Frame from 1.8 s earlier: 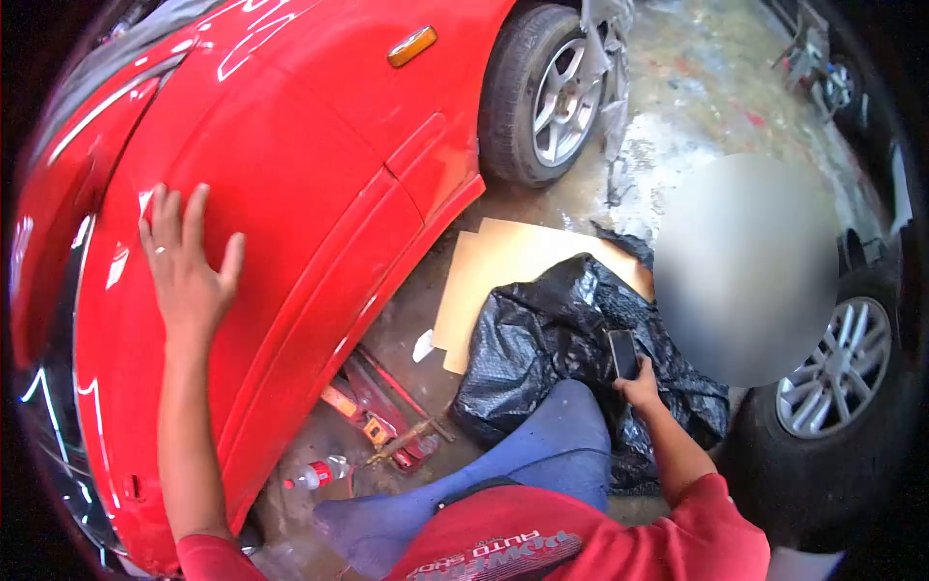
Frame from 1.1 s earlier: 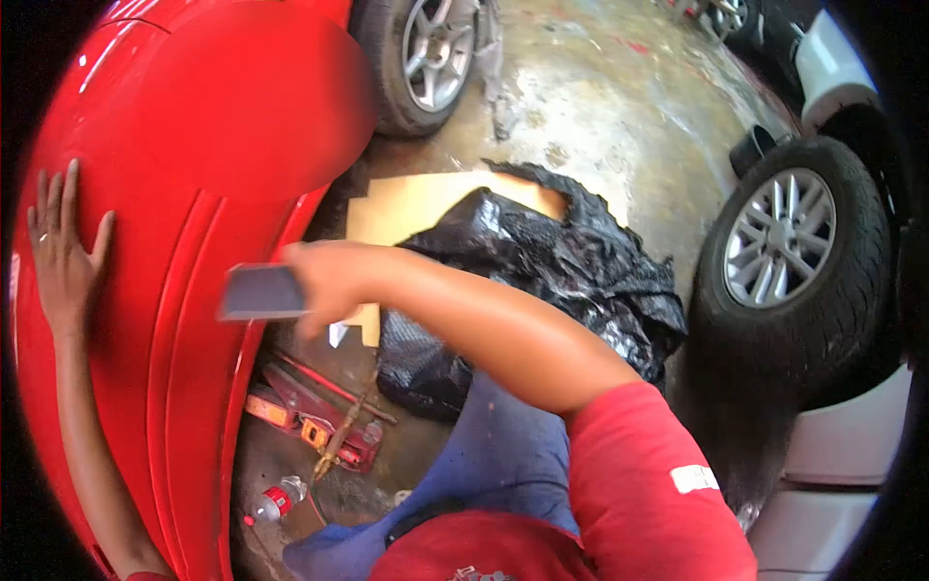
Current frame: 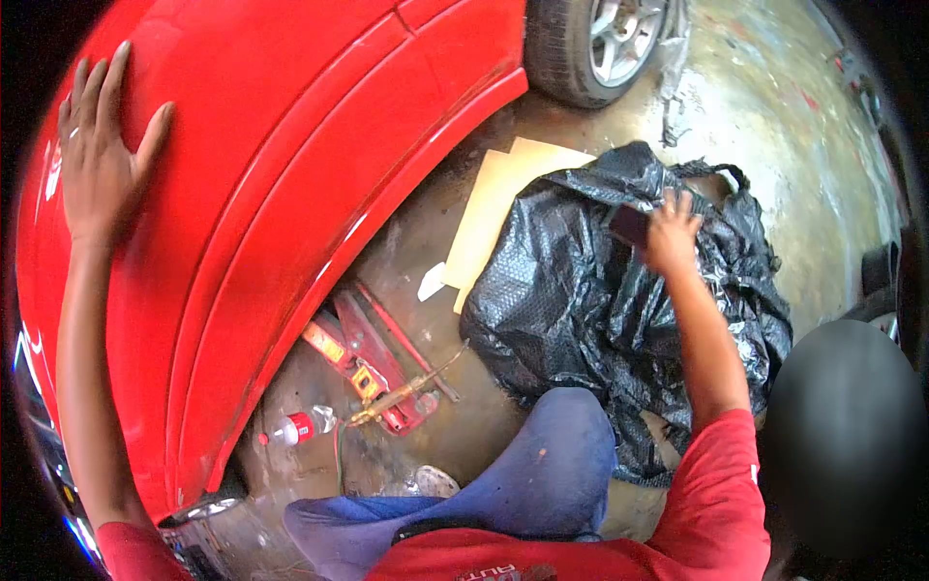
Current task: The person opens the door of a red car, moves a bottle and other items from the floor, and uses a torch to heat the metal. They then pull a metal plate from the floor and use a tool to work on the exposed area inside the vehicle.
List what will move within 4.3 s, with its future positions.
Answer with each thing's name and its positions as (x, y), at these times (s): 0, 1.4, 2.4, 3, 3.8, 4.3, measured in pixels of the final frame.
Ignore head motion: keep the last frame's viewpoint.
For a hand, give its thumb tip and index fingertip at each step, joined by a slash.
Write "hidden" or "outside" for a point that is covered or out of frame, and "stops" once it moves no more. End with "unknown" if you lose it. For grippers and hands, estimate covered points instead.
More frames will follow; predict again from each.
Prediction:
smartphone with orange case: (631, 227) (449, 280) (472, 273) (456, 355) (135, 573) outside
black plastic sheet: (624, 298) (620, 279) (649, 297) (656, 290) stops
tan cardboard sheets: (501, 203) (514, 183) (651, 181) (436, 238) (436, 238) hidden
red car front door: (203, 247) (203, 247) (203, 247) (203, 247) (203, 247) (60, 408)
left hand: (153, 92)/(127, 35) (155, 106)/(120, 36) (199, 211)/(177, 184) (181, 229)/(156, 197) unknown
right hand: (652, 246)/(660, 205) (468, 265)/(456, 252) (492, 272)/(485, 247) (447, 395)/(490, 349) unknown

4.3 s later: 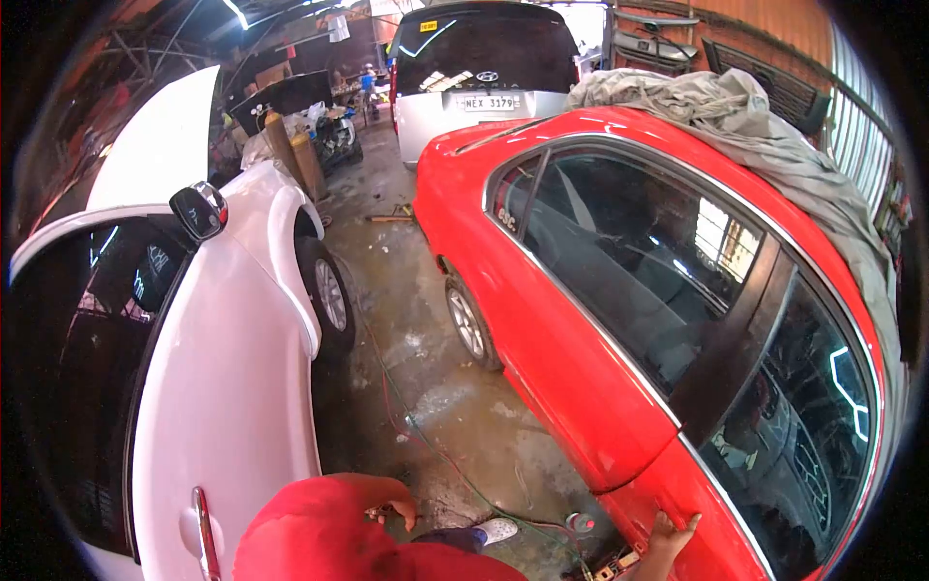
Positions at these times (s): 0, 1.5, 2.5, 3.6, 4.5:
smartphone with orange case: (377, 513) (514, 547) (536, 492) (428, 406) (452, 449)
red car front door: (748, 494) outside outside hidden hidden
left hand: (411, 527)/(410, 513) (482, 549)/outside (519, 499)/(543, 501) (445, 434)/(450, 426) (470, 479)/(479, 468)
right hand: (703, 512)/(686, 498) outside outside outside unknown

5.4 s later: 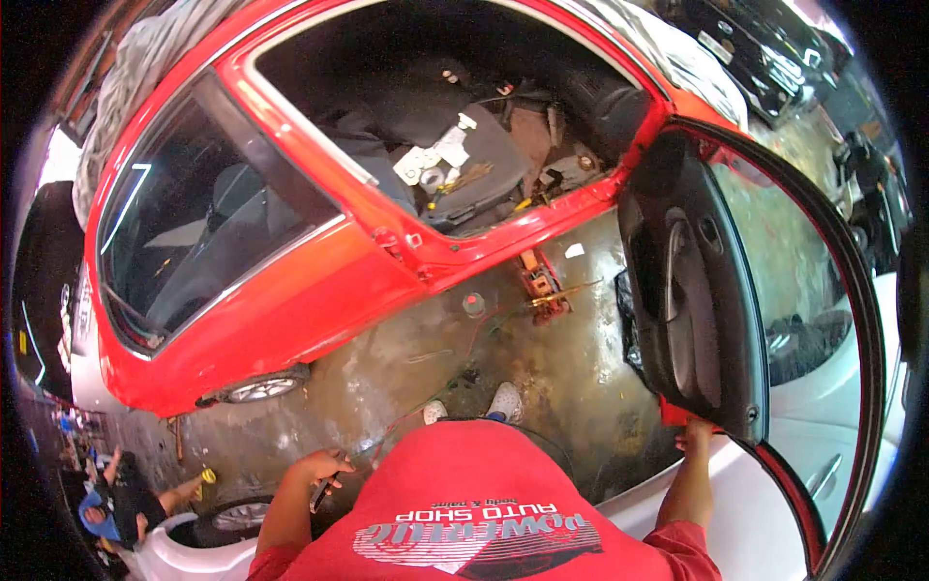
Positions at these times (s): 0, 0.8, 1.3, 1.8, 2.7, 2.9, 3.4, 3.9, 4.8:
smartphone with orange case: (322, 489) (329, 513) (347, 510) (348, 491) (363, 446) (379, 384) (458, 232) (469, 179) (481, 146)
left hand: (354, 466)/(348, 461) (332, 504)/(333, 495) (346, 504)/(350, 493) (375, 472)/(374, 465) (394, 437)/(394, 417) (407, 375)/(400, 342) (471, 224)/(470, 210) (484, 171)/(478, 163) (528, 166)/(522, 146)
right hand: (689, 409)/(690, 413) (460, 435)/(461, 414) (466, 422)/(475, 398) (559, 499)/(564, 476) (563, 427)/(563, 404) (559, 409)/(563, 391) (544, 360)/(561, 362) (503, 345)/(516, 348) (553, 308)/(550, 312)

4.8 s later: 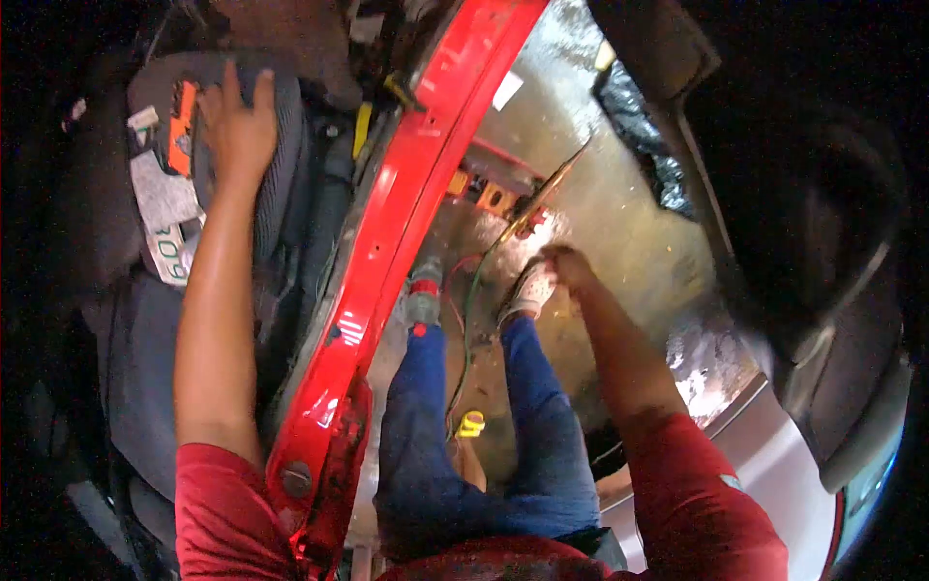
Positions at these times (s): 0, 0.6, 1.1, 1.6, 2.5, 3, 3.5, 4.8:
brass gas torch with hoses: (544, 193) (541, 196) (609, 268) (613, 224) (828, 184) (829, 196) hidden (748, 160)
left hand: (274, 76)/(221, 60) (276, 66)/(244, 56) (275, 99)/(232, 87) (481, 419)/(476, 387) (509, 379)/(510, 337) (546, 437)/(540, 426) (569, 440)/(563, 436) (647, 549)/(645, 541)
right hand: (542, 249)/(541, 252) (505, 211)/(504, 219) (588, 341)/(585, 332) (639, 411)/(619, 358) (786, 504)/(785, 398) (785, 403)/(795, 341) (858, 412)/(867, 323) (671, 376)/(683, 331)

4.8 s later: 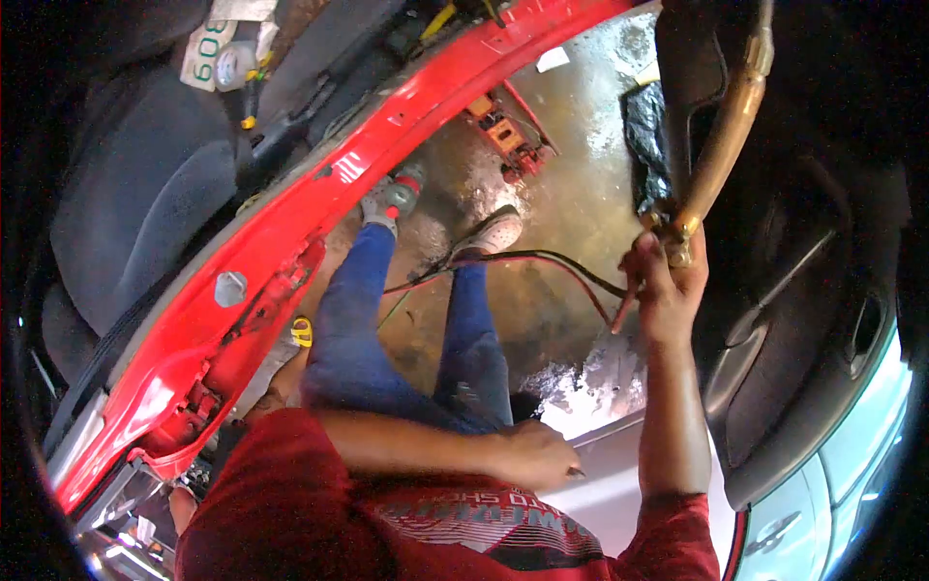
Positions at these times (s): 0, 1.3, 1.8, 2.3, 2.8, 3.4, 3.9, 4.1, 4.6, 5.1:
brass gas torch with hoses: (726, 138) (602, 301) (590, 311) (601, 307) (618, 308) (659, 219) (653, 104) (636, 75) (606, 38) outside
clear plastic bottle with red label: (402, 192) (404, 191) (433, 200) (561, 158) outside outside outside outside outside outside
bundle of thin metal wires: hidden (350, 229) (366, 232) (474, 127) outside outside outside outside outside outside
left hand: (567, 471)/(563, 466) (406, 212)/(414, 198) (434, 234)/(434, 223) (536, 185)/(540, 143) unknown
right hand: (644, 231)/(656, 207) (582, 367)/(587, 355) (575, 374)/(581, 363) (585, 368)/(597, 359) (602, 374)/(611, 367) (650, 304)/(655, 288) (636, 174)/(641, 154) (613, 139)/(621, 126) (584, 104)/(606, 95) (514, 30)/(538, 20)

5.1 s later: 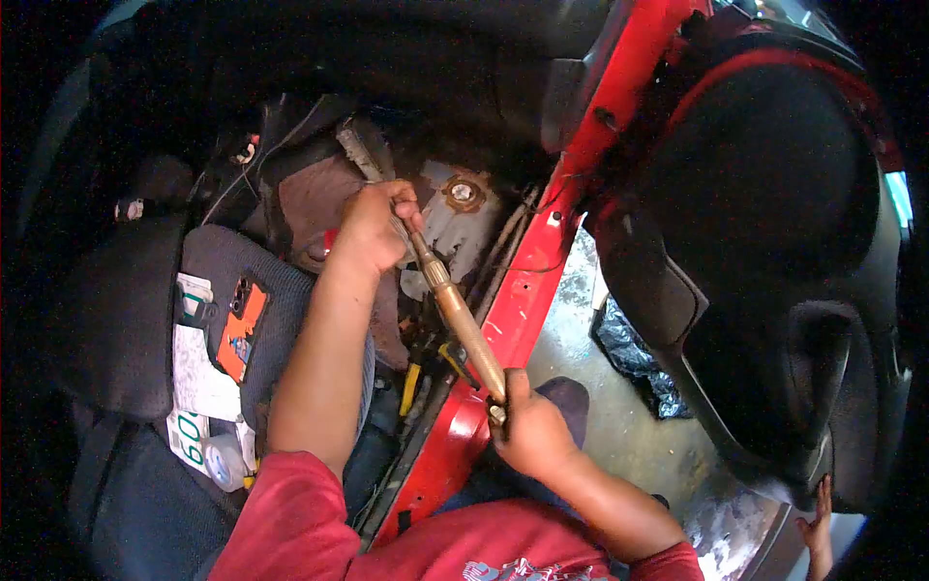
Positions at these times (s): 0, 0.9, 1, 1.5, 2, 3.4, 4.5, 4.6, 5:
brass gas torch with hoses: (457, 317) (570, 367) (576, 374) (578, 382) (579, 387) (614, 406) (618, 404) (619, 416) (595, 463)
clear plastic bottle with red label: (328, 243) (328, 243) (328, 243) (328, 243) (328, 243) (361, 243) (445, 243) (495, 270) (752, 471)
bundle of thin metal wires: (411, 269) (429, 308) (436, 290) (436, 290) (436, 290) (436, 290) (436, 290) (436, 290) hidden
left hand: (402, 180)/(408, 181) (472, 264)/(435, 238) (442, 269)/(402, 224) (237, 399)/(215, 363) (251, 475)/(230, 452) (313, 249)/(309, 235) (495, 189)/(478, 173) (568, 197)/(548, 191) (789, 457)/(789, 448)
right hand: (498, 405)/(513, 379) (572, 455)/(586, 434) (580, 461)/(592, 440) (582, 463)/(595, 445) (583, 461)/(594, 441) (603, 483)/(616, 468) (609, 456)/(617, 444) (608, 467)/(615, 453) (592, 471)/(597, 454)

